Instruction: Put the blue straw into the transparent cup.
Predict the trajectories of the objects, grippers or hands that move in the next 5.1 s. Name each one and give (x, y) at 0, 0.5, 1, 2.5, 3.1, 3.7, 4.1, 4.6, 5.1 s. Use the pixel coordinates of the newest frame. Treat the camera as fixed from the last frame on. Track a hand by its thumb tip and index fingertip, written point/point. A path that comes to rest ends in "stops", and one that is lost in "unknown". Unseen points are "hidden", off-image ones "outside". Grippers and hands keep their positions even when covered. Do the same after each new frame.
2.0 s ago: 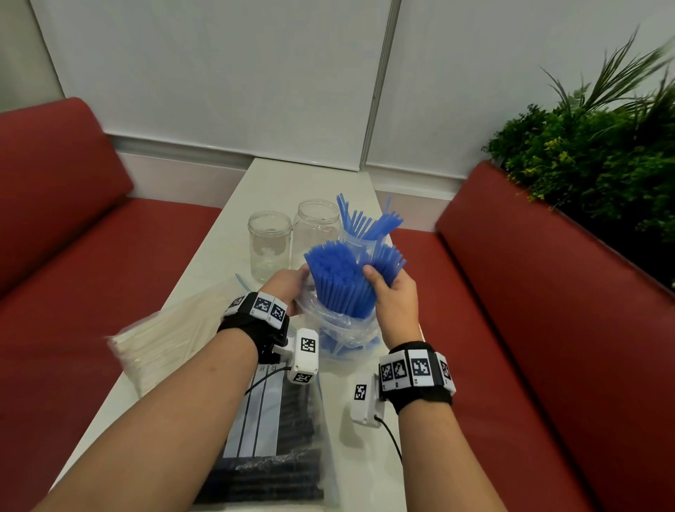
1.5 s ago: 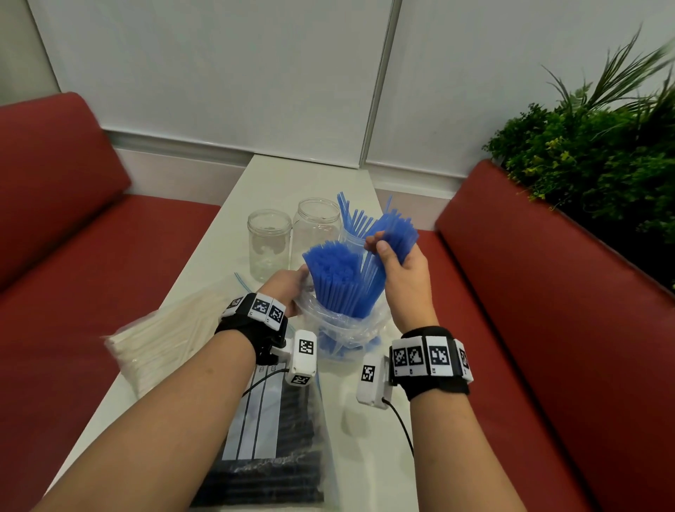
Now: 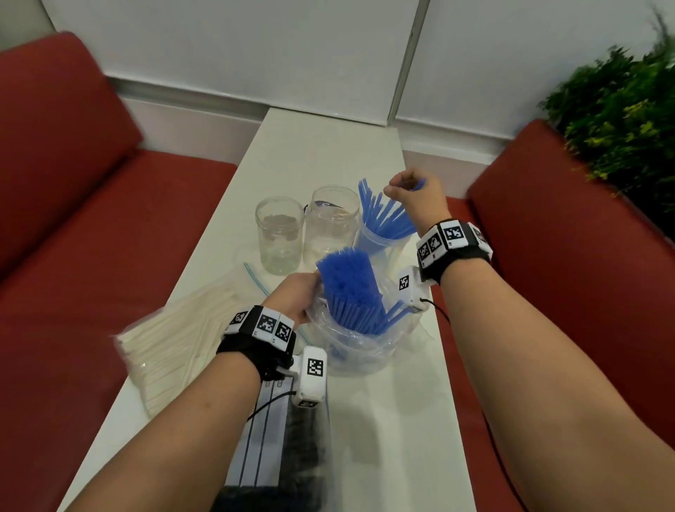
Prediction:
bunch of blue straws: hidden hidden hidden (417, 293) (546, 81) hidden hidden hidden hidden
right hand: (384, 190)/(392, 183) (391, 174)/(402, 154) (366, 360)/(367, 309) (408, 273)/(405, 266) outside (410, 168)/(410, 157) (392, 175)/(398, 164) (422, 207)/(419, 181) (361, 341)/(365, 302)

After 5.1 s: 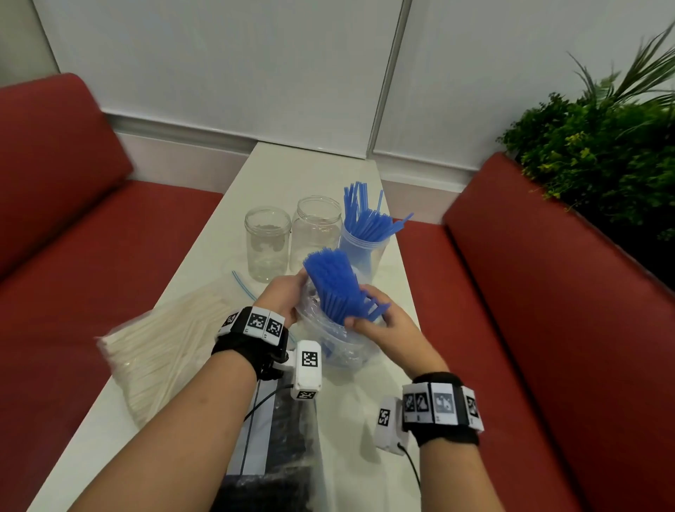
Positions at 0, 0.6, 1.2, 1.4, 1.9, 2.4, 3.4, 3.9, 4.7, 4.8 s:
clear plastic bag of blue straws: (339, 311) (344, 311) (348, 314) (347, 310) (348, 304) (343, 289) (342, 290) (339, 290) (343, 285) (346, 285)
bunch of blue straws: hidden (392, 279) (410, 249) (404, 256) (450, 96) (377, 195) hidden hidden hidden hidden
left hand: (316, 266)/(320, 284) (315, 273)/(320, 287) (317, 273)/(319, 287) (321, 273)/(325, 287) (319, 272)/(326, 283) (314, 269)/(321, 277) (314, 266)/(317, 280) (311, 266)/(318, 277) (321, 251)/(325, 265) (322, 252)/(326, 266)
right hand: (346, 321)/(349, 286) (377, 276)/(374, 264) (417, 214)/(410, 208) (407, 226)/(403, 220) (453, 79)/(455, 69) (369, 184)/(371, 177) (404, 199)/(394, 184) (382, 286)/(362, 247) (372, 229)/(374, 222) (372, 235)/(372, 231)

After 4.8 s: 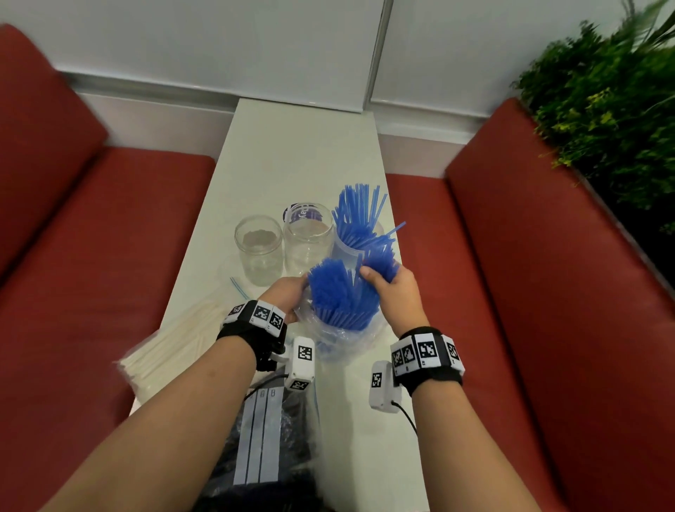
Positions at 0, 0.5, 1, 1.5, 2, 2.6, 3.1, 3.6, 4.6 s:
bunch of blue straws: (376, 277) (389, 250) (389, 182) hidden hidden hidden hidden hidden hidden
bunch of blue straws: hidden hidden hidden hidden hidden hidden hidden (373, 271) (398, 221)
left hand: (315, 278)/(320, 290) (307, 287)/(316, 292) (311, 281)/(317, 286) (312, 275)/(316, 284) (310, 282)/(315, 288) (309, 283)/(317, 289) (319, 281)/(326, 288) (308, 287)/(314, 290) (305, 282)/(307, 283)
right hand: (364, 271)/(364, 263) (384, 217)/(382, 217) (390, 152)/(388, 151) (362, 175)/(364, 171) (358, 194)/(368, 176) (403, 310)/(402, 266) (341, 299)/(354, 276) (364, 262)/(359, 253) (396, 181)/(397, 181)

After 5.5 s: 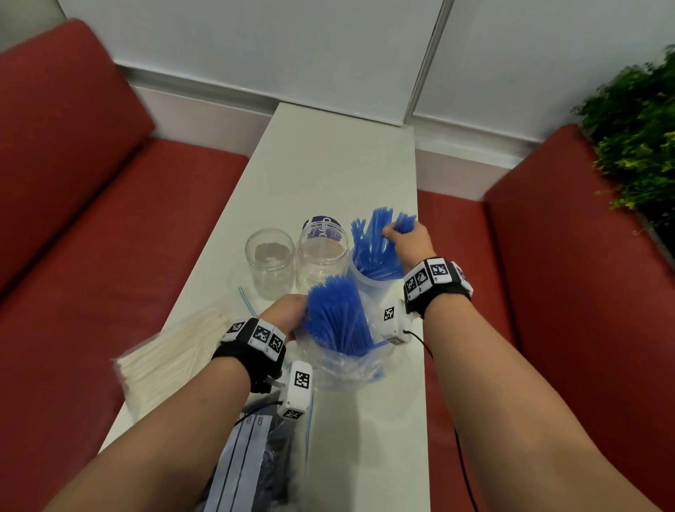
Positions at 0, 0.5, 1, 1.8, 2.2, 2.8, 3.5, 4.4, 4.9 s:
bunch of blue straws: hidden hidden hidden hidden hidden (374, 306) (469, 161) hidden hidden
right hand: (384, 232)/(386, 229) (394, 220)/(382, 212) (406, 245)/(409, 247) (375, 356)/(366, 336) (346, 328)/(353, 309) (360, 301)/(358, 291) (469, 138)/(475, 130) (396, 202)/(400, 195) (404, 216)/(411, 203)

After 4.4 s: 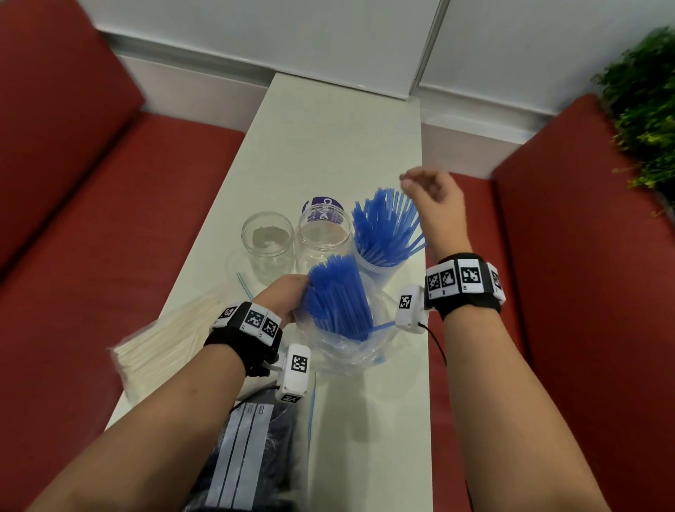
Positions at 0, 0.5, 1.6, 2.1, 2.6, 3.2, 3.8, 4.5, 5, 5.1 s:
bunch of blue straws: hidden hidden hidden hidden (390, 290) (480, 141) (403, 222) hidden hidden hidden
left hand: (315, 288)/(322, 294) (318, 290)/(324, 296) (329, 290)/(334, 306) (323, 288)/(327, 296) (330, 285)/(336, 301) (323, 291)/(329, 302) (321, 290)/(327, 297) (320, 296)/(326, 301) (325, 290)/(333, 300) (327, 290)/(335, 299)
right hand: (403, 184)/(408, 175) (411, 199)/(419, 184) (321, 384)/(372, 298) (362, 302)/(361, 292) (372, 290)/(375, 277) (477, 111)/(487, 100) (392, 199)/(401, 188) (383, 210)/(402, 193) (336, 340)/(354, 281) (332, 345)/(359, 288)

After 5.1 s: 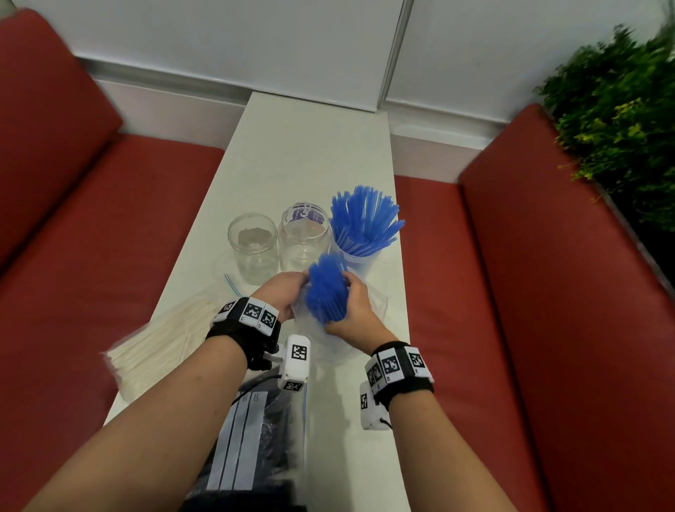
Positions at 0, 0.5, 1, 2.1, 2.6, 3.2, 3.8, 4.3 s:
bunch of blue straws: hidden (359, 285) (376, 236) (377, 217) (379, 231) stops
right hand: (320, 326)/(341, 274) (352, 290)/(353, 287) (368, 218)/(367, 212) (355, 205)/(368, 192) (371, 175)/(381, 166) (379, 184)/(393, 191) (400, 185)/(418, 167) (326, 326)/(341, 284)

